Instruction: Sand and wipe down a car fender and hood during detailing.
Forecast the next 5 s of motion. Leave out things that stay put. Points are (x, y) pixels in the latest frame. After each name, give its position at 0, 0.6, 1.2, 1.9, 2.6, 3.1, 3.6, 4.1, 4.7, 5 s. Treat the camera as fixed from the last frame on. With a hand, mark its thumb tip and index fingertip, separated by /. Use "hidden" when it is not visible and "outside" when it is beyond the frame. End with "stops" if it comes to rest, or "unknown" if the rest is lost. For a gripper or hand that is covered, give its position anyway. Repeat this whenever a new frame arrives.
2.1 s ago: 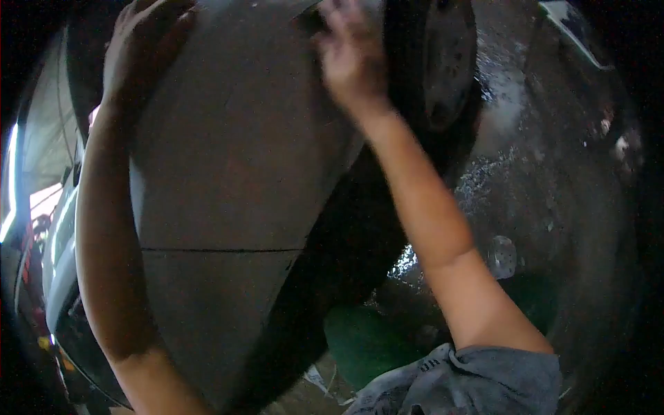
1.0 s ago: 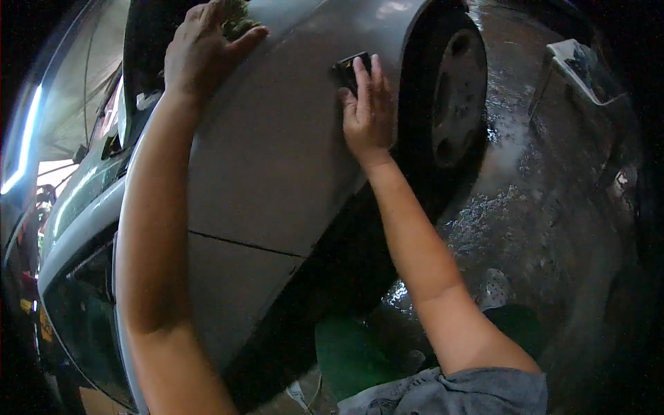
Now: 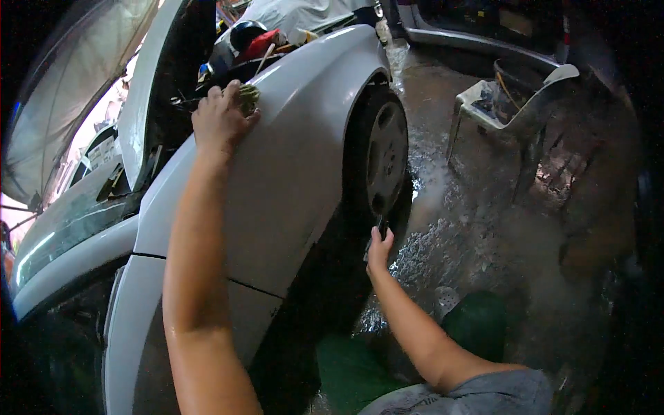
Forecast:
dark sanding block with sandpaper: (375, 238) (395, 228) (399, 236) (346, 107) (329, 165) (333, 164) (337, 154) (337, 126) (347, 109) (286, 187)
crumpled green cloth: (246, 99) (250, 85) (245, 88) (241, 93) (238, 97) (240, 96) (237, 97) (244, 91) (289, 77) (288, 78)
left hand: (255, 111)/(238, 78) (261, 97)/(239, 84) (253, 102)/(234, 85) (254, 102)/(234, 87) (251, 107)/(233, 90) (249, 106)/(233, 88) (247, 105)/(233, 87) (247, 104)/(234, 86) (282, 88)/(286, 69) (290, 90)/(290, 67)
right hand: (375, 225)/(385, 225) (405, 214)/(397, 214) (406, 221)/(406, 212) (337, 125)/(353, 116) (326, 160)/(341, 151) (330, 162)/(344, 151) (336, 150)/(350, 139) (328, 133)/(342, 123) (337, 115)/(350, 117) (284, 180)/(303, 182)

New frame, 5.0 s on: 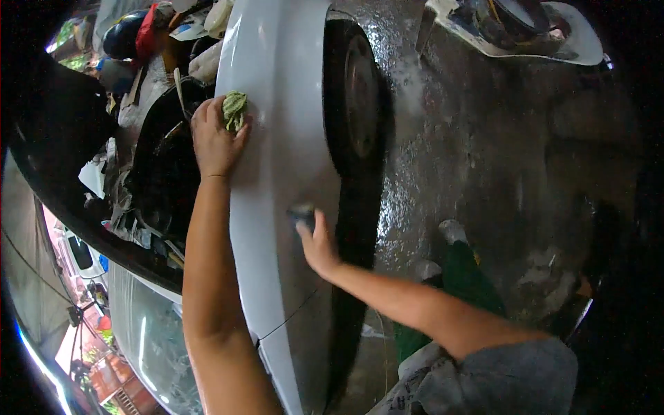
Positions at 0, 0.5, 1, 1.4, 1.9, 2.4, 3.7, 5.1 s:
dark sanding block with sandpaper: (302, 218) (292, 226) (300, 208) (312, 157) (316, 178) (330, 128) (319, 86) (301, 46)
crumpled green cloth: (234, 109) (244, 79) (249, 58) (245, 54) (245, 48) (247, 47) (253, 49) (256, 32)
left hand: (246, 120)/(227, 95) (254, 89)/(238, 65) (259, 69)/(243, 45) (260, 62)/(244, 41) (258, 56)/(240, 36) (259, 55)/(241, 35) (263, 58)/(248, 35) (261, 43)/(250, 22)
right hand: (299, 216)/(310, 199) (287, 222)/(301, 205) (294, 203)/(311, 185) (306, 163)/(324, 150) (313, 176)/(328, 163) (324, 137)/(338, 131) (307, 104)/(324, 97) (293, 58)/(309, 54)

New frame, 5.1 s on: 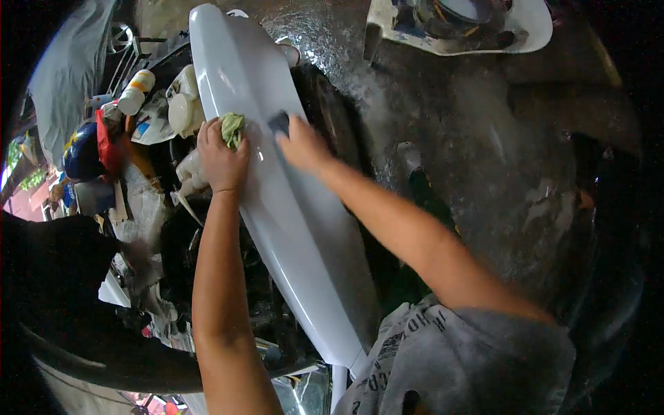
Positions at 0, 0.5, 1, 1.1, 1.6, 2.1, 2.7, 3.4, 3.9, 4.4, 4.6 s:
dark sanding block with sandpaper: (279, 124) (280, 137) (290, 150) (295, 150) (298, 113) (296, 97) (319, 133) (336, 226) (347, 244) (355, 243) (357, 253)
crumpled green cloth: (231, 129) (224, 100) (219, 86) (219, 85) (220, 78) (221, 80) (217, 78) (204, 73) (181, 68) (177, 63) (185, 63)
left hand: (241, 138)/(221, 121) (232, 107)/(213, 90) (230, 92)/(210, 75) unknown
right hand: (278, 142)/(289, 129) (277, 146)/(287, 130) (286, 149)/(295, 132) (291, 149)/(301, 131) (295, 121)/(305, 110) (296, 106)/(304, 95) (309, 102)/(306, 109) (330, 207)/(332, 188) (345, 228)/(340, 216) (355, 219)/(352, 221) (354, 230)/(348, 229)

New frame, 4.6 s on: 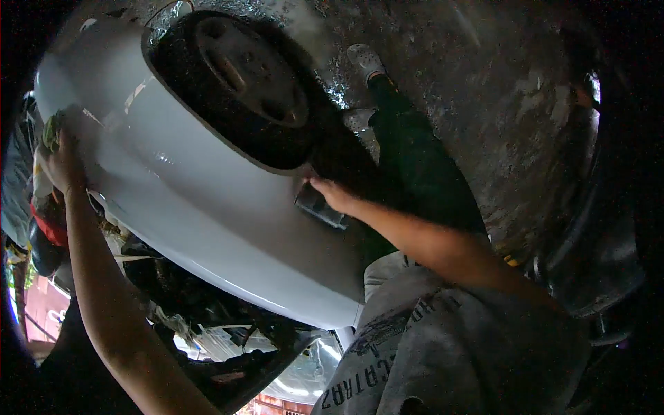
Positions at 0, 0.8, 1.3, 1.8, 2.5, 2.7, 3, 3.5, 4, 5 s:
dark sanding block with sandpaper: (321, 205) (324, 211) (357, 177) (536, 137) hidden hidden hidden hidden hidden (109, 188)
crumpled green cloth: (51, 132) (47, 143) (57, 128) (145, 176) (164, 53) hidden hidden hidden hidden hidden
left hand: (60, 139)/(49, 132) (60, 144)/(53, 129) (65, 130)/(50, 133) (159, 186)/(131, 193) (167, 49)/(145, 57) unknown
right hand: (307, 182)/(303, 179) (310, 190)/(303, 184) (350, 143)/(339, 155) (544, 117)/(532, 109) unknown

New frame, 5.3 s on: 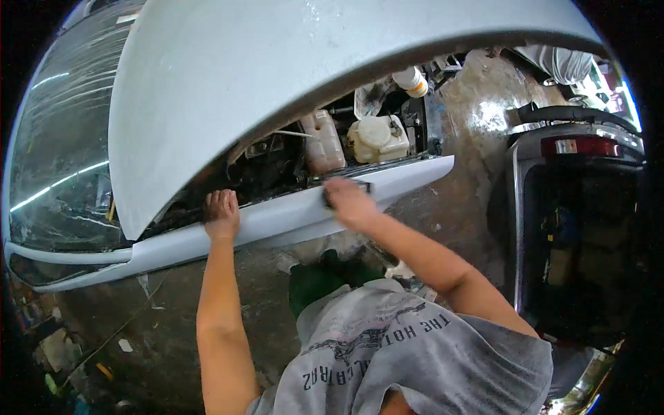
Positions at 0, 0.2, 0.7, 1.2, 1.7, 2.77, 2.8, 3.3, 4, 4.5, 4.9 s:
dark sanding block with sandpaper: (347, 194) (385, 179) (397, 175) (364, 185) (438, 166) (449, 166) (450, 168) (449, 176) (445, 184) (438, 191) (433, 187)
left hand: (234, 191)/(230, 193) (235, 189)/(231, 190) (231, 189)/(228, 190) (317, 171)/(312, 168) (360, 164)/(354, 159) (357, 172)/(352, 166) (356, 172)/(351, 167) (355, 168)/(348, 165) (353, 163)/(342, 162) stops
right hand: (343, 202)/(334, 182) (378, 187)/(374, 171) (390, 184)/(392, 171) (347, 196)/(346, 176) (430, 177)/(430, 167) (452, 173)/(447, 164) (452, 173)/(448, 163) (452, 174)/(448, 171) (448, 180)/(441, 176) (440, 185)/(436, 181) (436, 180)/(431, 178)

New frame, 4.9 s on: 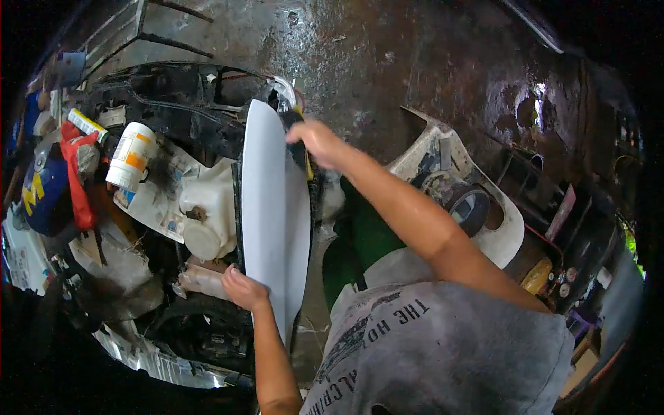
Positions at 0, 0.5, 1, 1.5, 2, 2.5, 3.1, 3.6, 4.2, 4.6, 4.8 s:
dark sanding block with sandpaper: (298, 142) (300, 163) (291, 153) (294, 141) (293, 154) (312, 110) (306, 89) (306, 91) (305, 85) (304, 88) (309, 94)
left hand: (233, 271)/(232, 268) (243, 243)/(222, 236) (275, 173)/(237, 145) (275, 175)/(237, 146) unknown
right hand: (287, 138)/(282, 136) (307, 170)/(288, 145) (301, 161)/(290, 140) (304, 152)/(293, 129) (305, 157)/(293, 136) (307, 120)/(292, 101) (300, 102)/(283, 86) (298, 99)/(282, 83) (300, 98)/(281, 83) (302, 102)/(281, 90) (304, 108)/(283, 97)

